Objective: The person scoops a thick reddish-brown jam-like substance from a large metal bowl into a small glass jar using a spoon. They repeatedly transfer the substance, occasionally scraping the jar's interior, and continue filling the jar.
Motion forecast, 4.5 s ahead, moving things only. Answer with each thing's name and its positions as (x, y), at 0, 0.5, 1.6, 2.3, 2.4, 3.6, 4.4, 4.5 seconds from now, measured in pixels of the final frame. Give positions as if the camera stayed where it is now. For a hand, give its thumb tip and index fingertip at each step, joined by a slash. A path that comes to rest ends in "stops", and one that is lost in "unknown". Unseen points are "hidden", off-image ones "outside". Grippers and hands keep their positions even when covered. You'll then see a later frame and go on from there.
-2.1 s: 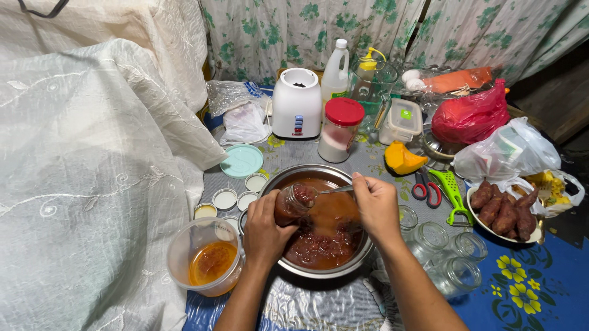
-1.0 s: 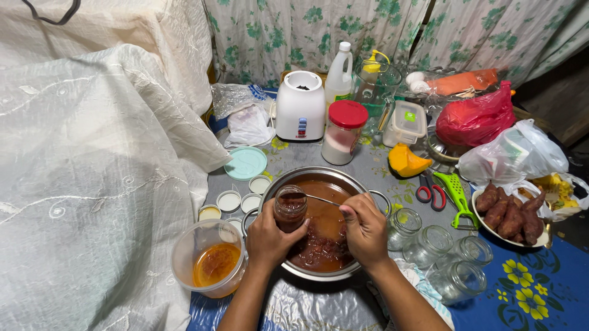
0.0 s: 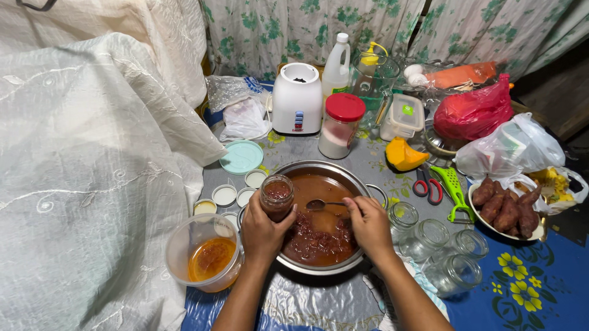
small glass jar of jam: (277, 198) (274, 197) (275, 198) (275, 198) (276, 199) (279, 198) (290, 201) (291, 200)
metal spoon: (334, 204) (321, 222) (335, 230) (338, 221) (340, 219) (344, 210) (355, 189) (352, 186)
left hand: (295, 207)/(263, 188) (293, 207)/(261, 189) (293, 208)/(261, 189) (295, 210)/(263, 189) (295, 210)/(263, 189) (294, 214)/(263, 187) (295, 224)/(275, 188) (295, 224)/(276, 189)
right hand: (347, 201)/(351, 204) (336, 218)/(337, 217) (337, 217)/(348, 237) (355, 206)/(363, 230) (359, 204)/(363, 227) (368, 197)/(367, 220) (384, 176)/(384, 200) (382, 172)/(382, 197)

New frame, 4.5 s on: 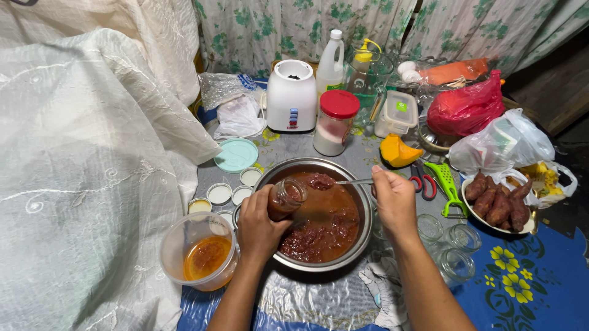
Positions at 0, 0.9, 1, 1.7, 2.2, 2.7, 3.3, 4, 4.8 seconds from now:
small glass jar of jam: (286, 198) (284, 201) (284, 201) (265, 194) (252, 188) (255, 189) stops
metal spoon: (347, 182) (307, 188) (308, 187) (334, 193) (312, 236) (318, 201) (319, 202) (338, 232) (355, 198)
left hand: (291, 221)/(271, 186) (298, 218)/(273, 192) (298, 218)/(272, 193) (287, 204)/(251, 189) (279, 195)/(248, 187) (279, 197)/(248, 190) stops
right hand: (376, 168)/(376, 193) (315, 191)/(328, 193) (322, 193)/(330, 192) (356, 192)/(357, 197) (316, 233)/(329, 238) (323, 196)/(333, 204) (324, 198)/(333, 204) (350, 227)/(361, 230) (363, 194)/(371, 201)

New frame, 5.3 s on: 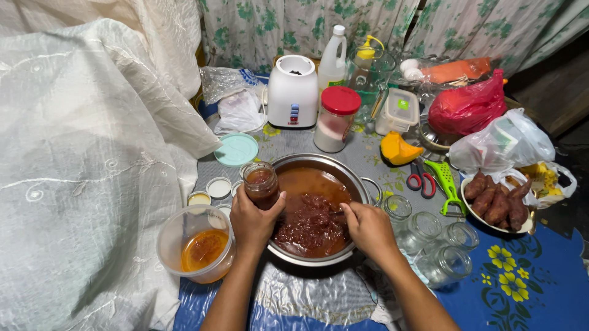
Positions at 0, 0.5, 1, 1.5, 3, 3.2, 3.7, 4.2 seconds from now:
small glass jar of jam: (261, 186) (262, 185) (264, 186) (264, 187) (280, 189) (284, 191) stops
metal spoon: (339, 212) (321, 228) (342, 199) (342, 218) (352, 182) (348, 175) (327, 175) (305, 177)
left hand: (284, 195)/(250, 184) (285, 196)/(252, 185) (286, 196)/(250, 183) (286, 196)/(251, 182) (288, 210)/(265, 179) (289, 213)/(269, 178) (293, 215)/(272, 180) (294, 213)/(273, 180)
right hand: (343, 206)/(353, 217) (324, 227)/(334, 234) (356, 195)/(364, 206) (347, 206)/(354, 222) (382, 174)/(380, 195) (378, 166)/(377, 188) (348, 161)/(352, 186) (315, 178)/(330, 182)

